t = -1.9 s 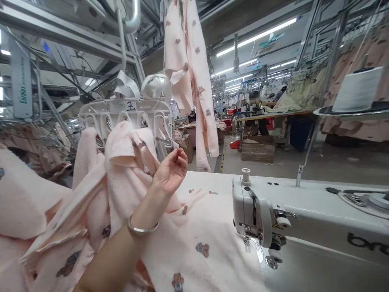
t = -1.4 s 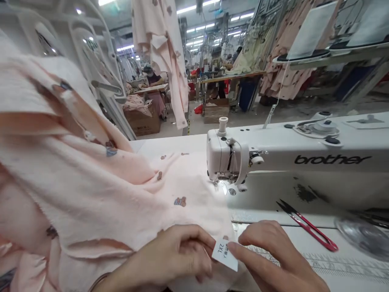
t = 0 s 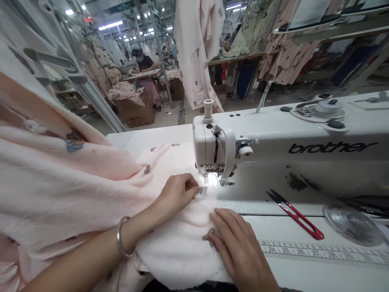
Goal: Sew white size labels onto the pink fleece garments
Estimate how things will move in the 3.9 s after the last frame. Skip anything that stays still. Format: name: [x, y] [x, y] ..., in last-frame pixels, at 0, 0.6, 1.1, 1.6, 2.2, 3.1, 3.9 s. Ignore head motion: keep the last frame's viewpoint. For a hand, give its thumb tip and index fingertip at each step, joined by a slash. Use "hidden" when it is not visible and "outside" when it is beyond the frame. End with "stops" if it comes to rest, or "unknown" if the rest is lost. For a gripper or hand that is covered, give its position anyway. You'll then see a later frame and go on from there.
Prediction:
pink fleece garment with bear print: [115, 191] [120, 189] [123, 192] [127, 192] [127, 191] [128, 189] [126, 193]
white size label: [202, 191] [191, 186] [204, 190] [209, 197] stops
left hand: [198, 188]/[195, 193] [189, 179]/[189, 182] [200, 184]/[198, 187] [207, 193]/[204, 197] [206, 194]/[203, 198] [206, 195]/[204, 198] [203, 215]/[212, 207]
right hand: [220, 234]/[213, 220] [218, 234]/[212, 226] [221, 222]/[221, 230] [219, 221]/[217, 205] stops

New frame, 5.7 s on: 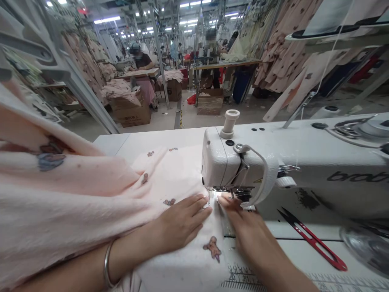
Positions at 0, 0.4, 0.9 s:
right hand: [235, 212]/[218, 197] [233, 221]/[214, 202] [236, 226]/[214, 205]

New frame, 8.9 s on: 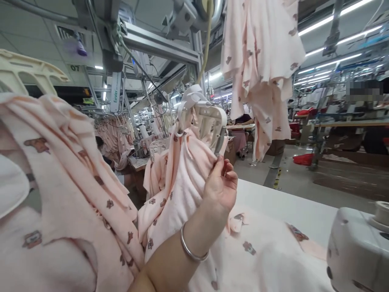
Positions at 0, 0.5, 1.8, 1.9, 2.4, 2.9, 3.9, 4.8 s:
pink fleece garment with bear print: [219, 239] [219, 239] [213, 232] [213, 232] [214, 233] [214, 233] [211, 234] [212, 231]
white size label: [223, 147] outside outside outside outside outside outside outside
left hand: [223, 159]/[224, 159] outside outside outside outside outside outside outside

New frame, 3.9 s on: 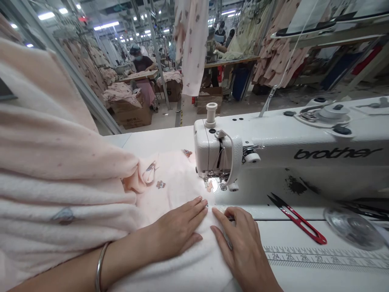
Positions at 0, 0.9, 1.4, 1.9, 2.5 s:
pink fleece garment with bear print: [119, 207] [124, 195] stops
white size label: [208, 206] [208, 200] [204, 190] [205, 190] [204, 187]
left hand: [201, 239]/[209, 212] [198, 227]/[207, 208] [195, 217]/[205, 196] [195, 216]/[205, 196] [195, 212]/[205, 193]

